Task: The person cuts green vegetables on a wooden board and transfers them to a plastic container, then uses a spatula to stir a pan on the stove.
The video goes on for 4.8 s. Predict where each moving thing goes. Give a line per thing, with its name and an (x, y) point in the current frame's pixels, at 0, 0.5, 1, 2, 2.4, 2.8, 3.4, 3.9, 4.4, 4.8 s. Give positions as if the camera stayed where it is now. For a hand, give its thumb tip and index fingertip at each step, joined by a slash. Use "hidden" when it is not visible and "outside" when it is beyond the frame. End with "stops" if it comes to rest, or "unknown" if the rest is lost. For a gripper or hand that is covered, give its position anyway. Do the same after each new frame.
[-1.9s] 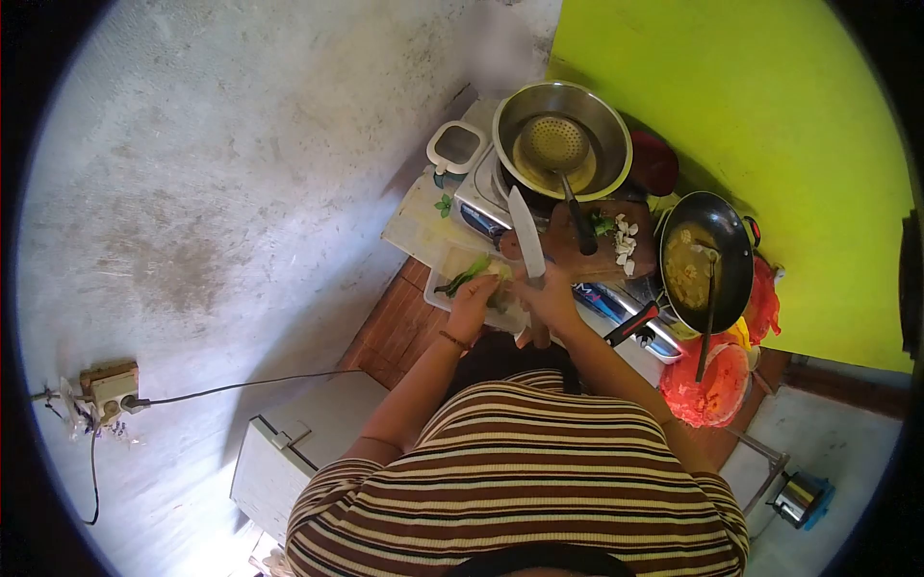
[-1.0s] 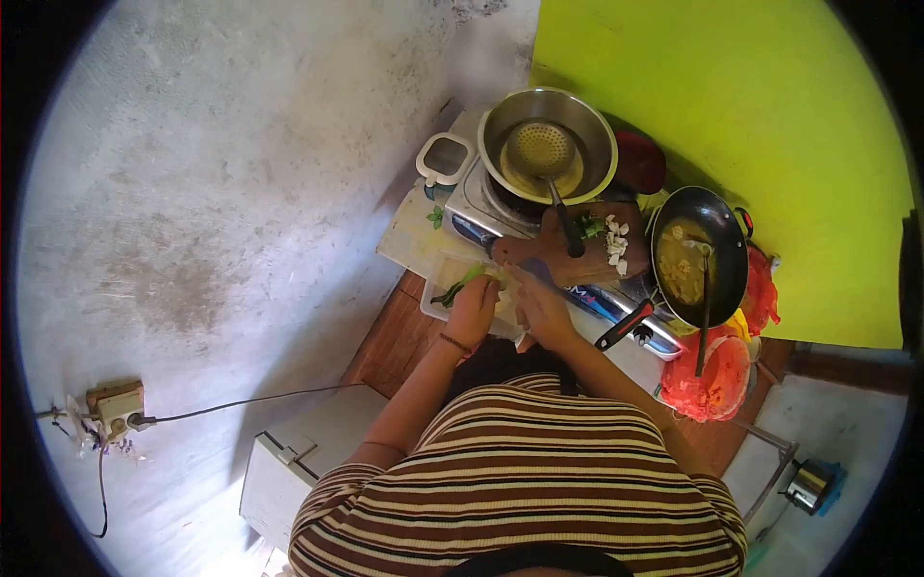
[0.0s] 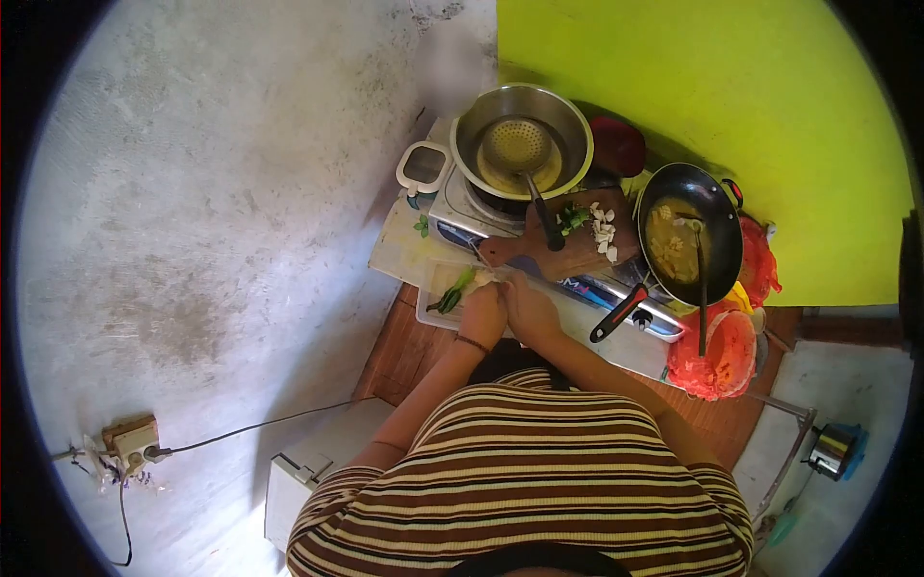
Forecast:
kitchen knife: (495, 270) (492, 271) (479, 268) (484, 267) (481, 270) (508, 268) (498, 275) (505, 282) (555, 267) (575, 241)
small bunch of leafy greens: hidden hidden hidden hidden (483, 291) (496, 303) (505, 297) (477, 290) (535, 247) (562, 229)
left hand: (504, 290)/(501, 293) (503, 306)/(500, 303) (486, 306)/(489, 300) (494, 299)/(496, 300) (482, 298)/(476, 279) (493, 310)/(495, 303) (493, 302)/(496, 296) (470, 270)/(478, 271) (529, 254)/(529, 245) (547, 233)/(546, 225)
right hand: (508, 286)/(513, 283) (507, 281)/(509, 287) (491, 270)/(492, 292) (501, 278)/(505, 287) (494, 276)/(495, 301) (509, 289)/(514, 286) (509, 308)/(508, 298) (508, 317)/(506, 308) (554, 286)/(558, 269) (575, 272)/(581, 252)

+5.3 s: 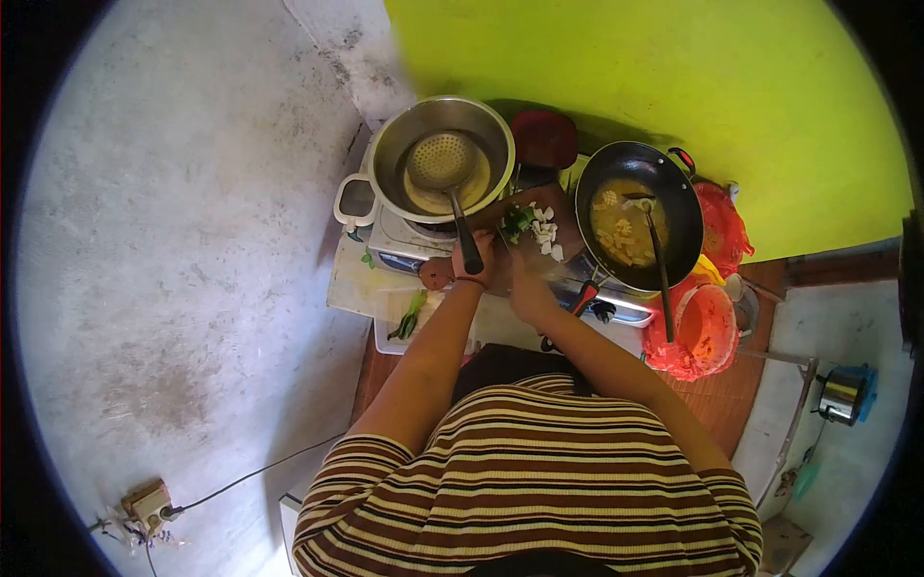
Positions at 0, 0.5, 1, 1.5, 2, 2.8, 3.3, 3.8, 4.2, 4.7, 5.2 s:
right hand: (519, 293)/(519, 259) (517, 284)/(513, 256) (513, 277)/(508, 251) (520, 275)/(516, 235) (511, 285)/(505, 251) (508, 280)/(502, 246) (516, 280)/(514, 240) (508, 281)/(507, 243) (504, 280)/(501, 240) (508, 279)/(503, 244) (514, 275)/(507, 236)

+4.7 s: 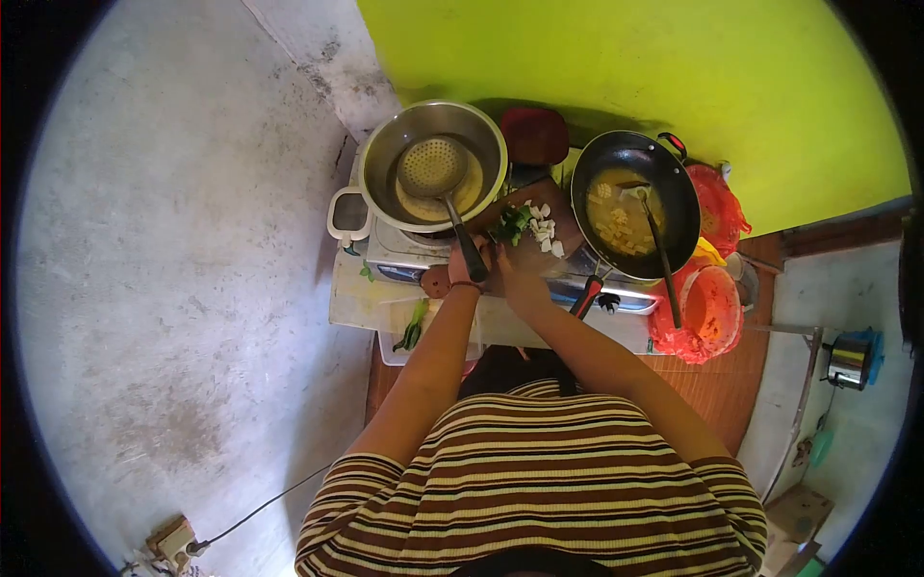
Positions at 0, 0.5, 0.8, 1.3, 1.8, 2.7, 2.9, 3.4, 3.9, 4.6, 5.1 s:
kitchen knife: (497, 245) (499, 237) (495, 250) (488, 246) (495, 253) (452, 311) (451, 322) (463, 321) (447, 332) (432, 318) (473, 291)
bok choy with pale stalks: (413, 327) (413, 327) (413, 327) (413, 327) (413, 327) (413, 327) (413, 327) (413, 327) (420, 320) (442, 334) (467, 285)
left hand: (485, 246)/(484, 241) (485, 250)/(487, 241) (480, 251)/(480, 248) (484, 249)/(477, 248) (481, 247)/(476, 247) (421, 309)/(417, 303) (439, 332)/(433, 328) (450, 331)/(438, 320) (418, 325)/(415, 311) (427, 315)/(445, 309) (466, 290)/(466, 285)
right hand: (510, 281)/(502, 246) (517, 276)/(507, 237) (514, 285)/(504, 250) (501, 276)/(490, 240) (511, 287)/(500, 252) (486, 342)/(461, 307) (486, 345)/(458, 321) (490, 347)/(471, 318) (471, 344)/(473, 330) (453, 328)/(447, 301) (491, 315)/(492, 292)

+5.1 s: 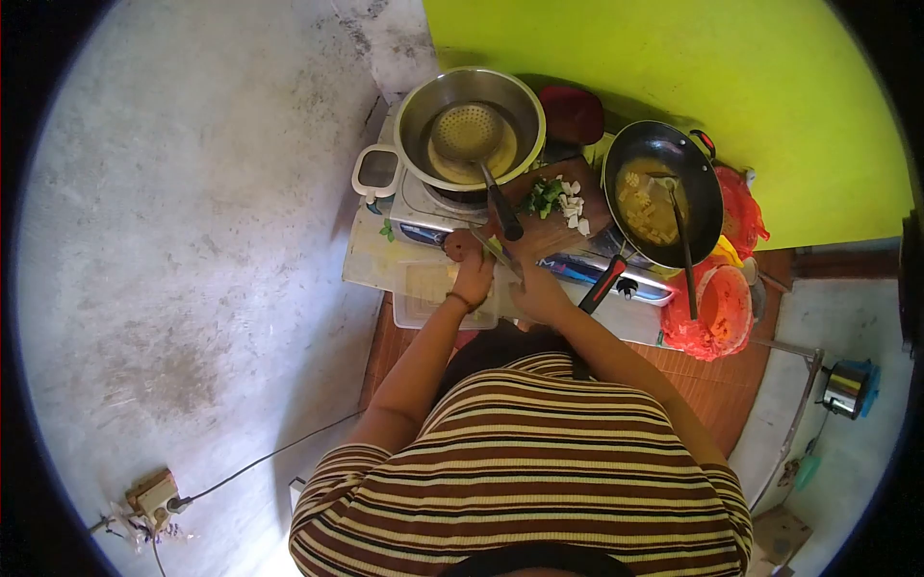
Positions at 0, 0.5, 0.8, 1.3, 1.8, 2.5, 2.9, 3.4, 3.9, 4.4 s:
kitchen knife: (500, 255) (533, 227) (528, 225) (532, 221) (527, 213) (524, 213) (525, 219) (538, 215) (556, 216) (559, 206)
bok choy with pale stalks: (492, 251) (515, 219) (521, 211) (521, 210) (519, 210) (519, 206) (521, 207) (515, 215) stops
left hand: (491, 256)/(491, 251) (514, 216)/(508, 201) (516, 214)/(515, 199) (510, 217)/(512, 203) (507, 219)/(508, 206) (513, 217)/(511, 205) (513, 219)/(511, 206) (506, 224)/(509, 208) (517, 225)/(511, 209) (518, 226)/(512, 209)
right hand: (515, 282)/(518, 259) (539, 267)/(544, 240) (538, 266)/(539, 226) (541, 260)/(537, 221) (539, 247)/(535, 212) (530, 247)/(523, 214) (533, 255)/(523, 220) (539, 253)/(544, 212) (545, 257)/(563, 217) (550, 239)/(565, 205)

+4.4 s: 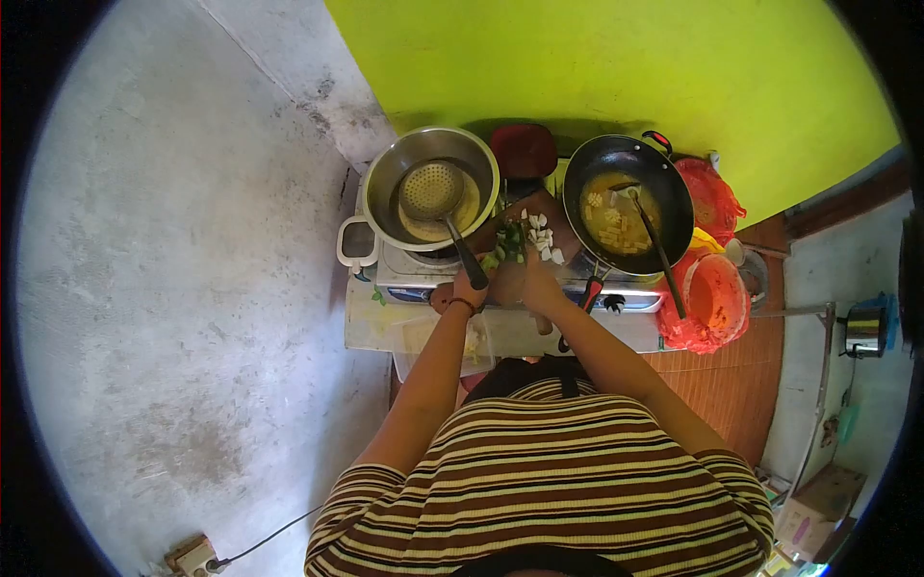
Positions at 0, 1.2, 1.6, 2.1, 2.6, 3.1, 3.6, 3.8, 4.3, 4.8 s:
kitchen knife: (527, 242) (531, 257) (524, 255) (536, 255) (521, 260) (494, 274) (493, 274) (495, 273) (490, 274) (494, 262)
bok choy with pale stalks: (491, 261) (493, 295) (501, 284) (506, 278) (497, 266) (513, 272) stops
left hand: (493, 270)/(485, 255) (480, 276)/(488, 274) (495, 281)/(497, 276) (492, 274)/(492, 270) (479, 267)/(476, 261) stops
right hand: (525, 276)/(532, 240) (515, 276)/(515, 272) (508, 278)/(517, 273) (517, 273)/(521, 266) (512, 283)/(523, 259) (512, 316)/(503, 273) (511, 310)/(499, 276) (512, 307)/(500, 271) (507, 305)/(493, 271) (510, 302)/(500, 262)

